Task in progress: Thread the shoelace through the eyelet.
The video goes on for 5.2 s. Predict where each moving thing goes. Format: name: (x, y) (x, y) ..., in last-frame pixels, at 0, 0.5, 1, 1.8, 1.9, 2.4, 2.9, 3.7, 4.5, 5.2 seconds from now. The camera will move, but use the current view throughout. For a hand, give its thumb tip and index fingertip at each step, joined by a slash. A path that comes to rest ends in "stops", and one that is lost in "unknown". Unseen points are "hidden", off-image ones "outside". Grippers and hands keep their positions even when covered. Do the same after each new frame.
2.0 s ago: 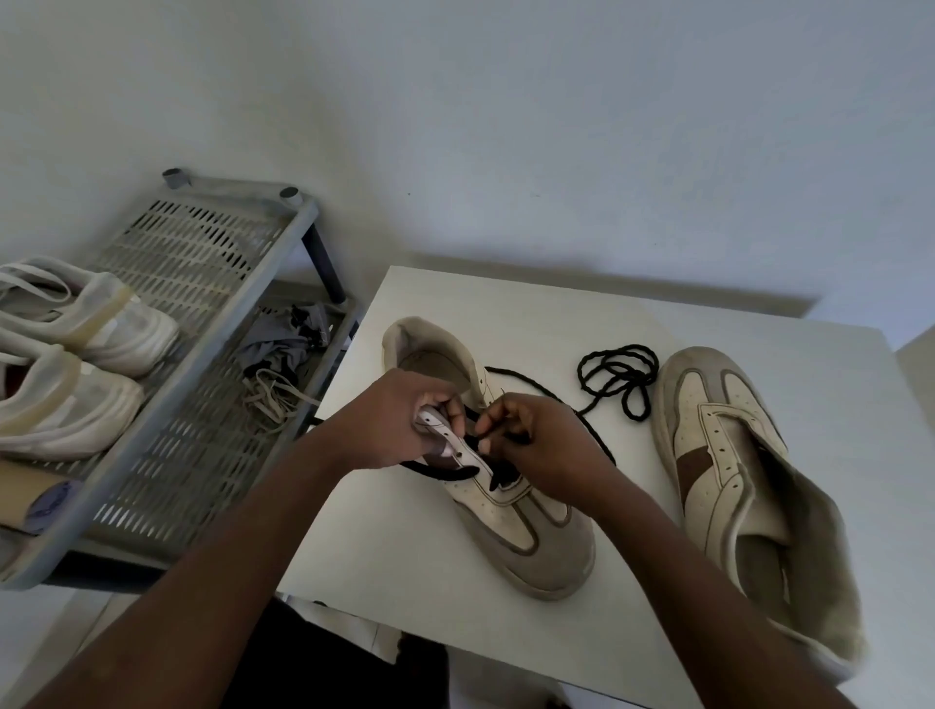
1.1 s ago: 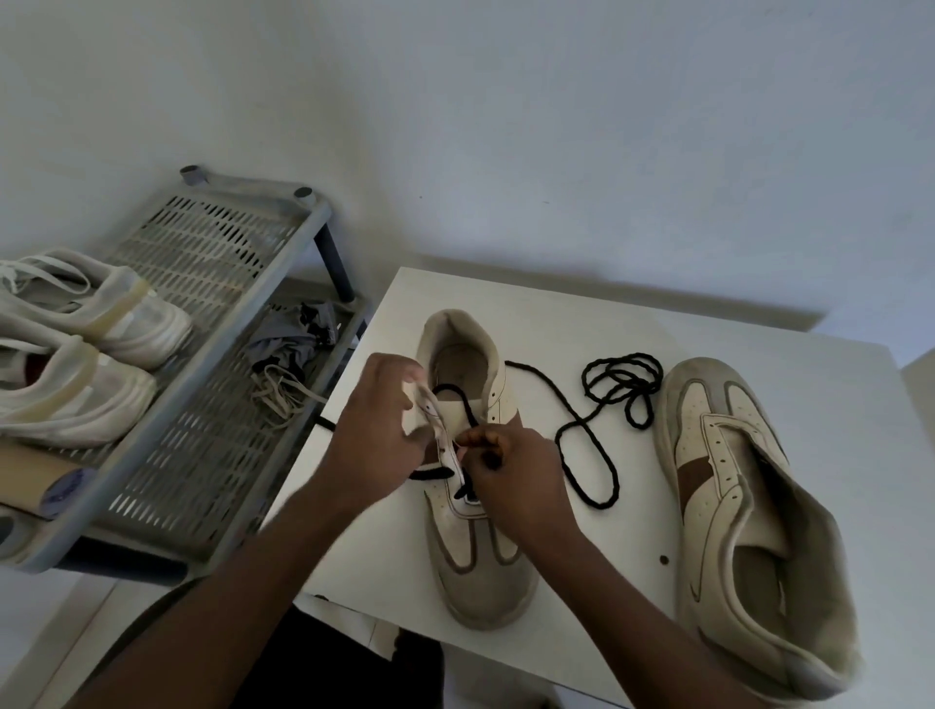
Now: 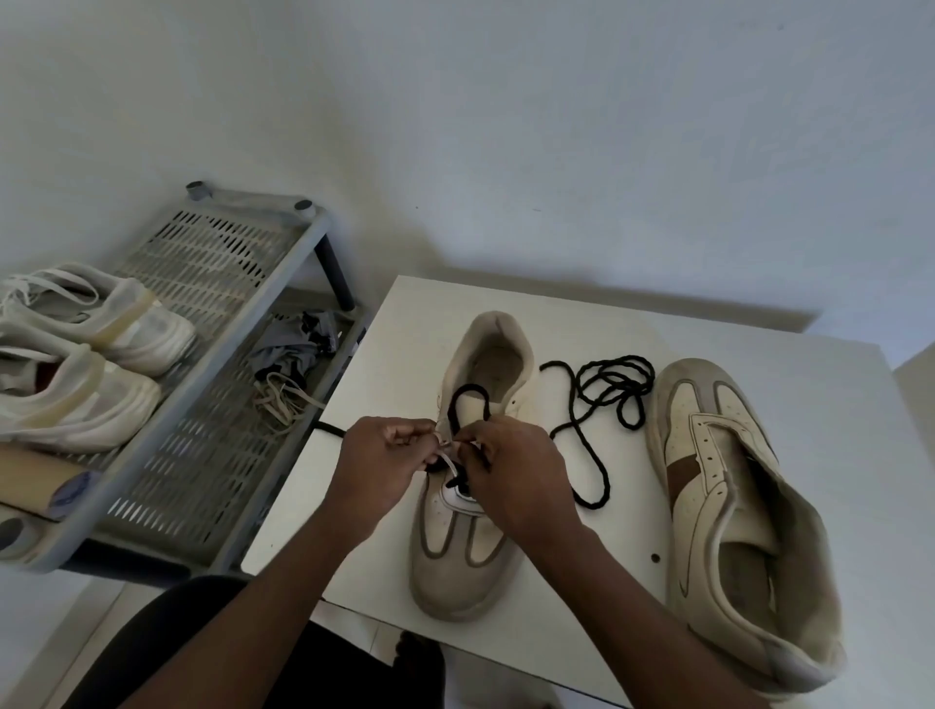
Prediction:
black shoelace: (462, 456) (464, 465) (458, 466) (461, 472) (459, 473) (458, 474) (458, 474) (466, 475) stops
left hand: (430, 438)/(440, 431) (438, 435)/(444, 431) (430, 431)/(446, 434) (442, 448)/(454, 440) (439, 446)/(454, 438) (431, 440)/(446, 441) (438, 444)/(453, 437) (432, 438)/(444, 440) (438, 446)/(456, 442) (445, 442)/(462, 434)
right hand: (461, 443)/(456, 440) (455, 432)/(464, 447) (457, 446)/(455, 452) (469, 472)/(458, 469) (467, 477)/(459, 477) (464, 448)/(455, 451) (469, 465)/(456, 467) (466, 446)/(458, 449) (463, 448)/(453, 444) (472, 456)/(465, 451)

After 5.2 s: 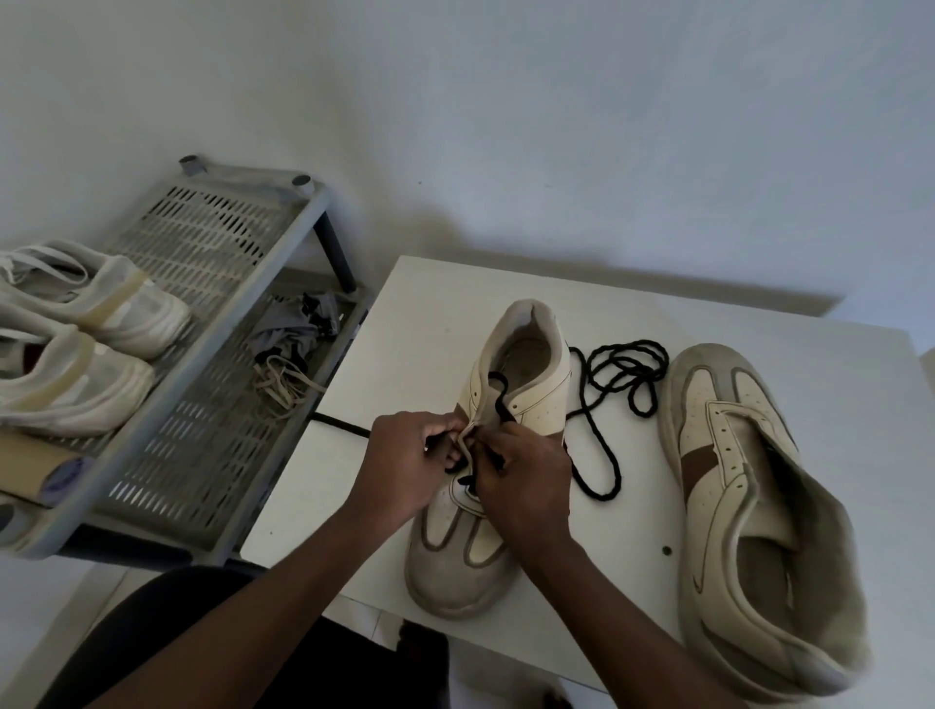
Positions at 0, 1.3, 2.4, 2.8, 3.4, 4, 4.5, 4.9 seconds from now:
left hand: (448, 430)/(466, 421) (441, 423)/(449, 426) (433, 412)/(432, 436) (474, 431)/(467, 428) (454, 430)/(465, 434) (456, 431)/(462, 427) (440, 426)/(449, 439) (463, 424)/(454, 439)
right hand: (477, 444)/(469, 439) (464, 424)/(467, 435) (479, 406)/(488, 435) (480, 413)/(472, 425) (491, 424)/(471, 424) (488, 443)/(467, 438) (479, 419)/(473, 424) (465, 415)/(474, 431)

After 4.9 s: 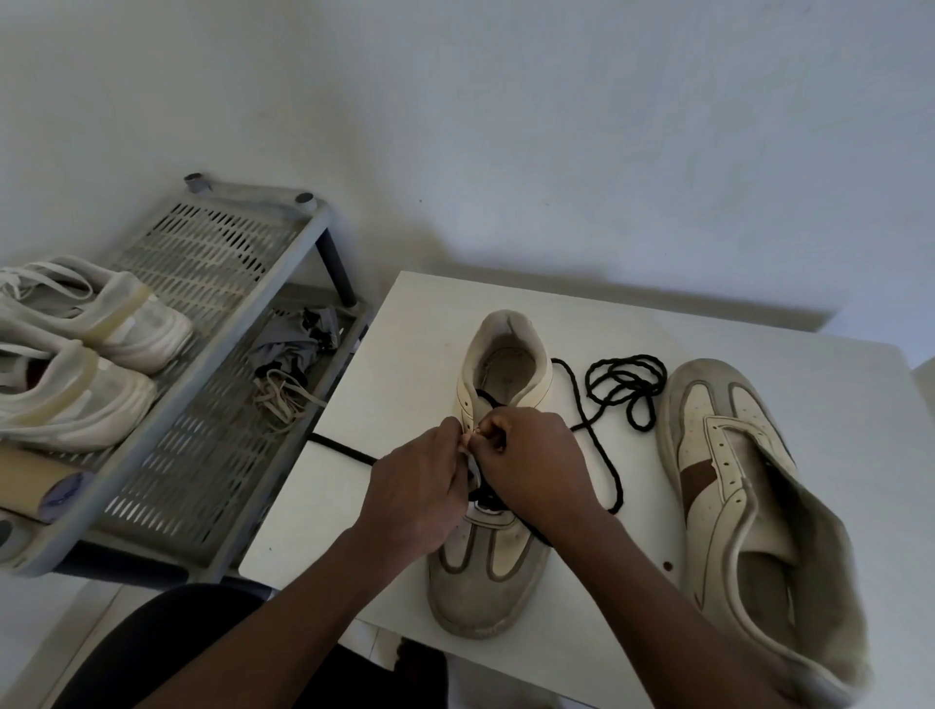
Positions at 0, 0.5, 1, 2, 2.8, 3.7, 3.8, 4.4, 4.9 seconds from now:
left hand: (464, 439)/(455, 454) (461, 436)/(458, 464) (454, 442)/(465, 468) (447, 446)/(465, 424) (452, 443)/(463, 429) (459, 447)/(464, 444) (457, 445)/(465, 444) (465, 447)/(468, 440) (461, 445)/(476, 440)
right hand: (465, 429)/(475, 446) (486, 453)/(476, 446) (478, 446)/(464, 447) (477, 443)/(467, 432) (485, 448)/(475, 450) (486, 448)/(475, 441) (485, 447)/(474, 437) (489, 447)/(472, 438) (482, 451)/(475, 442)

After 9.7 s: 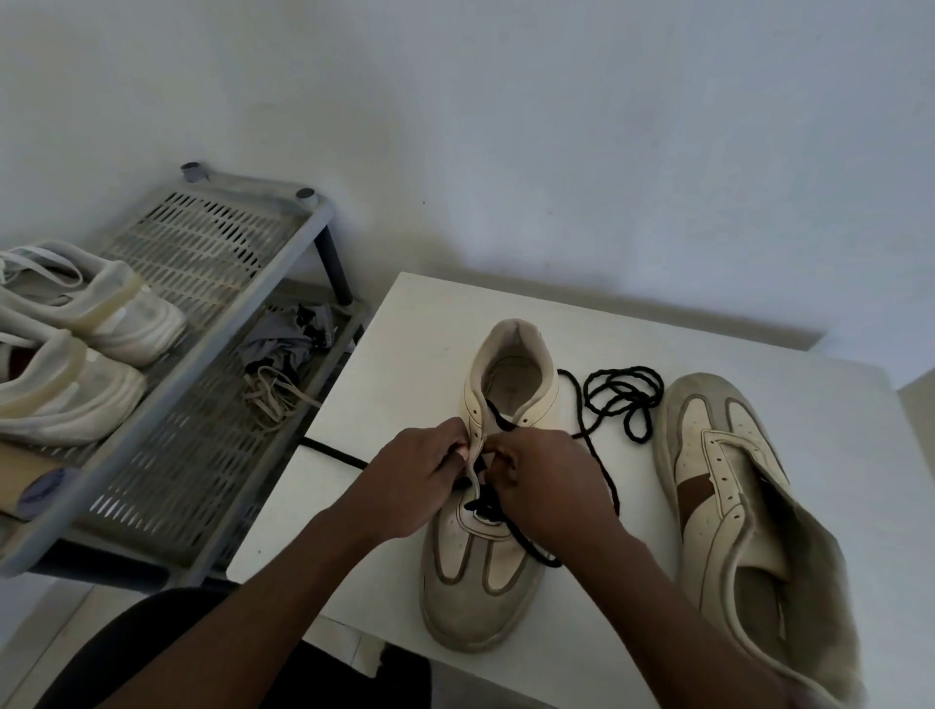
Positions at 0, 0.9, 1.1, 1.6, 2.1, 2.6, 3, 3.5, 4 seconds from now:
black shoelace: (488, 493) (501, 505) (507, 503) (511, 487) (493, 485) (496, 486) (487, 480) (471, 482) (470, 481)
left hand: (464, 446)/(465, 461) (495, 460)/(481, 454) (492, 459)/(479, 457) (466, 453)/(478, 452) (456, 449)/(470, 447) (483, 451)/(477, 447) (463, 451)/(470, 444) (442, 452)/(451, 441) (452, 448)/(459, 439)
right hand: (488, 458)/(479, 456) (497, 459)/(501, 466) (512, 475)/(523, 478) (532, 408)/(507, 412) (488, 448)/(474, 445) (503, 444)/(487, 445) (495, 454)/(480, 449) (476, 446)/(486, 435) (472, 446)/(499, 441)

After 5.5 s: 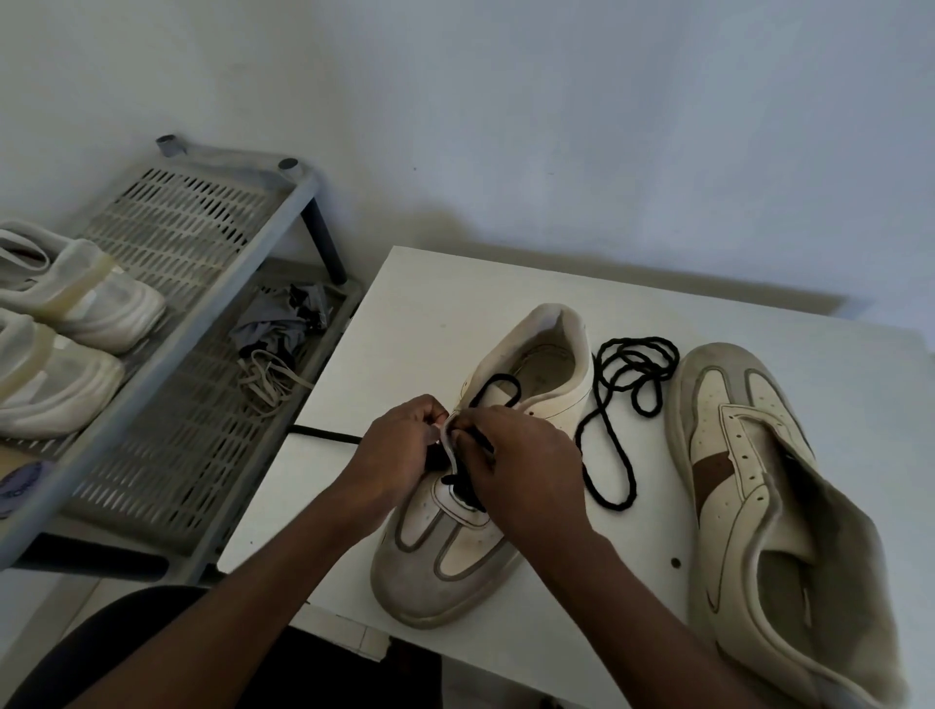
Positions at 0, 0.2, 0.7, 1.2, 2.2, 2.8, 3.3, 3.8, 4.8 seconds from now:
beige and grey sneaker: (479, 465) (478, 467) (480, 467) (481, 465) (473, 449) (532, 468) (536, 471) (541, 471) (544, 470)
black shoelace: (462, 468) (460, 469) (464, 473) (453, 436) (421, 414) (484, 464) (459, 436) (481, 459) (440, 417)
left hand: (430, 431)/(447, 441) (426, 427)/(445, 444) (441, 409)/(444, 443) (425, 411)/(439, 435) (245, 340)/(272, 355) (481, 443)/(473, 434) (414, 395)/(399, 428) (518, 471)/(509, 455) (337, 358)/(350, 380)
right hand: (459, 429)/(458, 434) (456, 427)/(451, 441) (445, 434)/(460, 431) (432, 457)/(465, 445) (441, 468)/(457, 388) (513, 410)/(505, 390) (509, 472)/(509, 432) (498, 472)/(508, 416) (528, 461)/(529, 432)

